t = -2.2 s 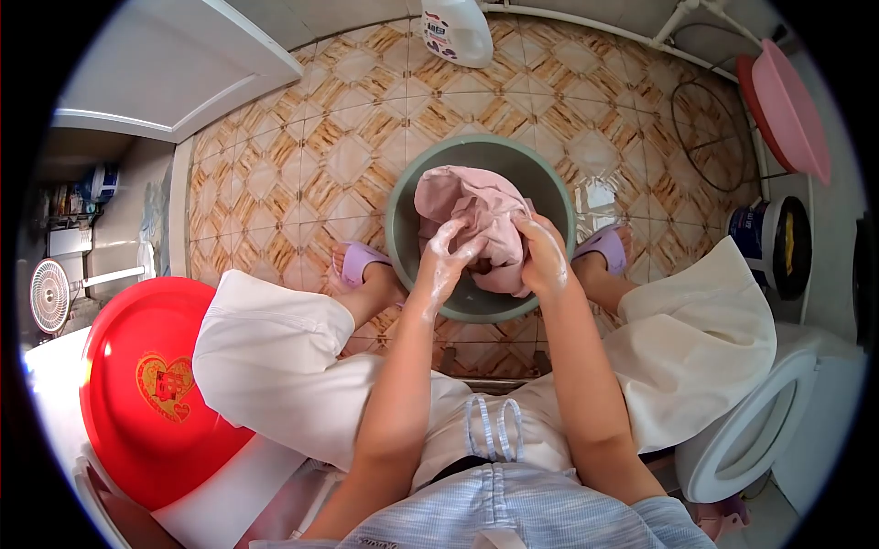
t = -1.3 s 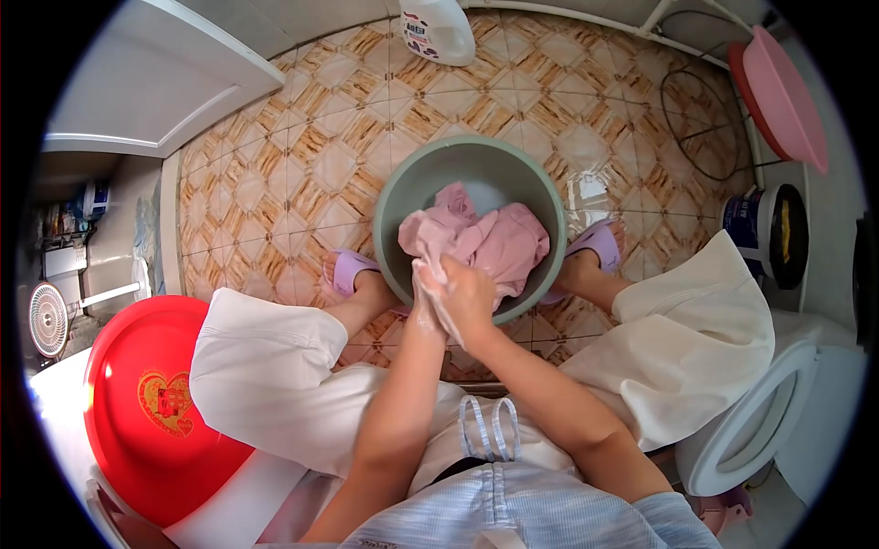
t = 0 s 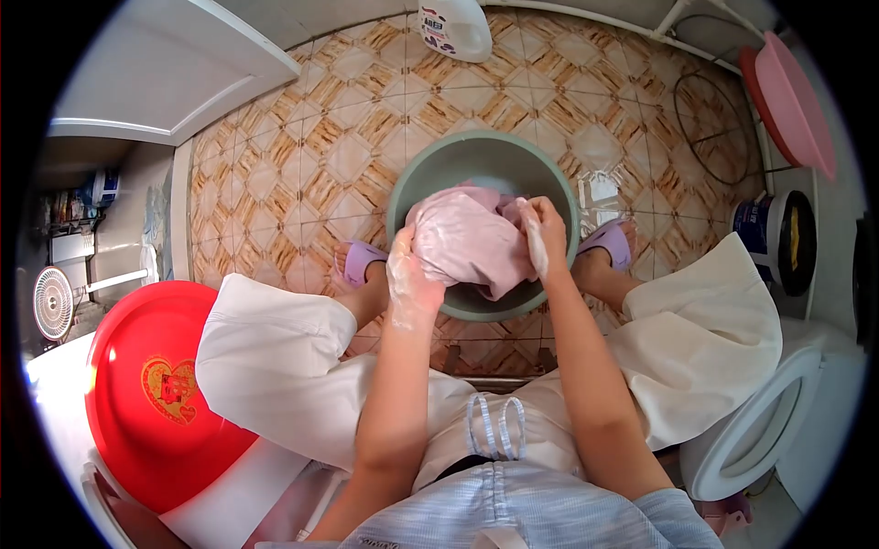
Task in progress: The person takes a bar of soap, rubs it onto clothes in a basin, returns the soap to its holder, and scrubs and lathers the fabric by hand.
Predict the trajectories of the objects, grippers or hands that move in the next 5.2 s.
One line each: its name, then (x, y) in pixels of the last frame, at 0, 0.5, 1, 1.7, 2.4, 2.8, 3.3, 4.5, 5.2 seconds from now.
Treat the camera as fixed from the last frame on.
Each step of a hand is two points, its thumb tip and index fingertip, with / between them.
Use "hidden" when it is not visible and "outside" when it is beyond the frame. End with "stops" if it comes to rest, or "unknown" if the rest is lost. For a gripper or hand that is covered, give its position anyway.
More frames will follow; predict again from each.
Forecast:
pink garment: (470, 239) (480, 228) (484, 235) (485, 240) (465, 239) (441, 225) (477, 243) (487, 238) (487, 234)
left hand: (414, 223)/(442, 209) (413, 208)/(437, 208) (448, 255)/(462, 256) (443, 245)/(464, 236) (424, 220)/(433, 209) (396, 219)/(405, 202) (457, 239)/(478, 239) (446, 241)/(469, 233) (443, 238)/(465, 228)
right hand: (511, 208)/(517, 214) (460, 247)/(463, 244) (440, 257)/(453, 268) (443, 257)/(453, 268) (505, 221)/(504, 223) (481, 239)/(490, 234) (457, 226)/(469, 233) (443, 252)/(449, 268) (441, 243)/(454, 257)

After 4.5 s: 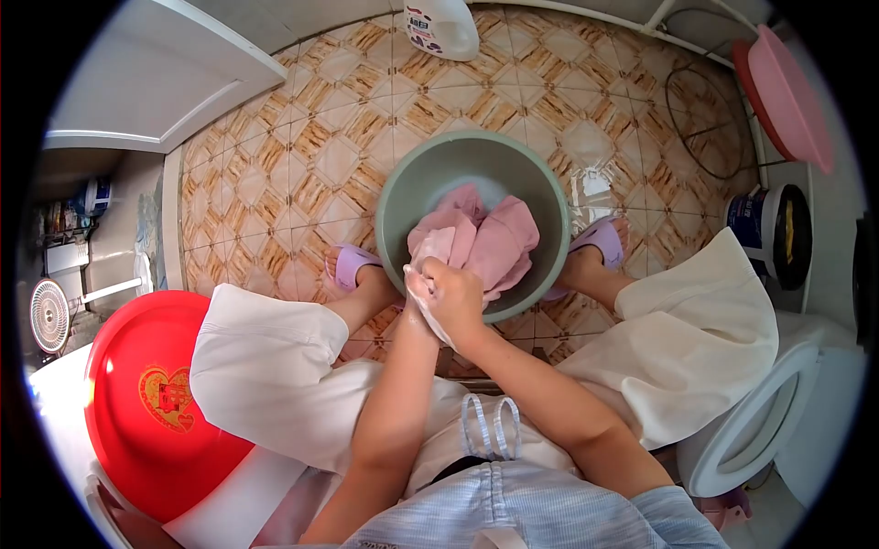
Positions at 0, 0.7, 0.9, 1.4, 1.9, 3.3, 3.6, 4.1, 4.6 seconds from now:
pink garment: (475, 242) (475, 237) (467, 237) (476, 236) (461, 253) (484, 250) (459, 247) stops
left hand: (435, 245)/(458, 237) (432, 242)/(453, 232) (443, 238)/(460, 229) (434, 250)/(454, 242) (424, 235)/(455, 220) (436, 243)/(448, 229) (402, 225)/(424, 208) (419, 220)/(425, 207) (448, 244)/(461, 232)
right hand: (430, 257)/(438, 273) (429, 248)/(442, 261) (447, 233)/(458, 250) (430, 247)/(441, 260) (494, 201)/(500, 209) (431, 261)/(440, 269) (488, 215)/(490, 214) (486, 217)/(484, 216) (434, 259)/(439, 256)

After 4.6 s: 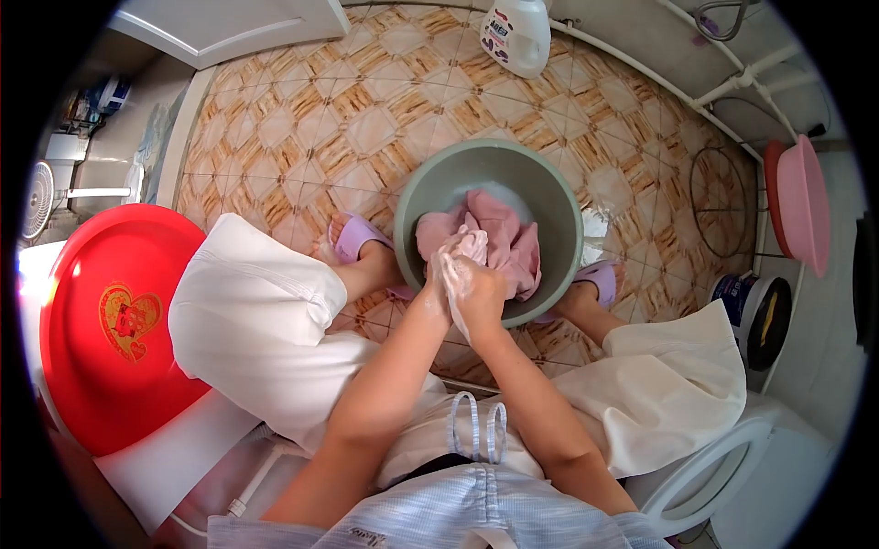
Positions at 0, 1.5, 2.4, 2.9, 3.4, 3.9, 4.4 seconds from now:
pink garment: (483, 242) (532, 242) (504, 246) (503, 237) (511, 237) (504, 243) (511, 245)
left hand: (472, 243)/(486, 235) (457, 200)/(465, 220) (504, 242)/(496, 212) (473, 238)/(487, 232) (467, 238)/(480, 234) (471, 241)/(489, 230) (463, 238)/(490, 235)
right hand: (461, 253)/(465, 252) (601, 230)/(585, 212) (442, 263)/(463, 268) (496, 230)/(499, 236) (469, 243)/(477, 260) (490, 236)/(493, 242) (458, 249)/(465, 259)

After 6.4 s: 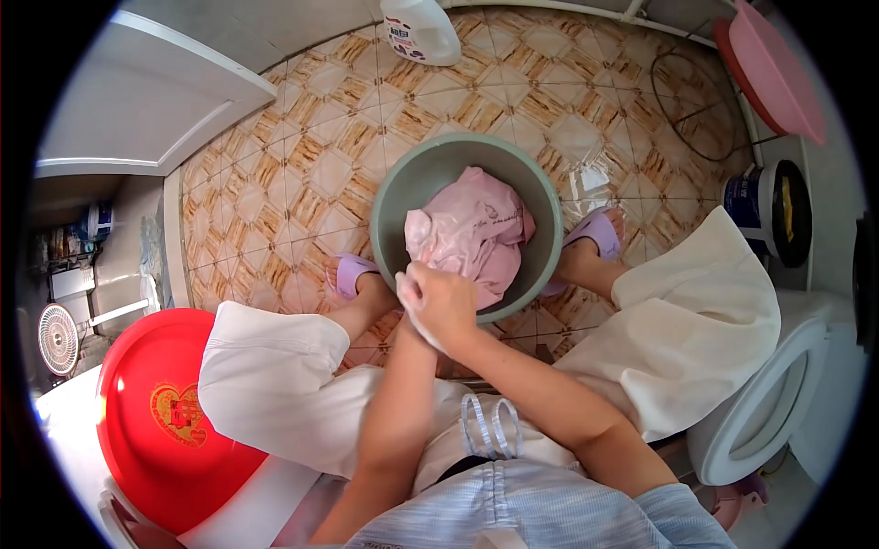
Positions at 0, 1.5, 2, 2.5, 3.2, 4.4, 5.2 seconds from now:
left hand: (436, 269)/(456, 254) (436, 257)/(449, 241) (423, 256)/(439, 251) (438, 259)/(454, 248) (387, 227)/(421, 217) (445, 243)/(459, 231) (445, 247)/(439, 245)
right hand: (417, 260)/(428, 267) (446, 224)/(461, 231) (421, 260)/(430, 268) (447, 227)/(456, 236) (436, 256)/(435, 238) (451, 243)/(459, 243) (538, 177)/(537, 190)

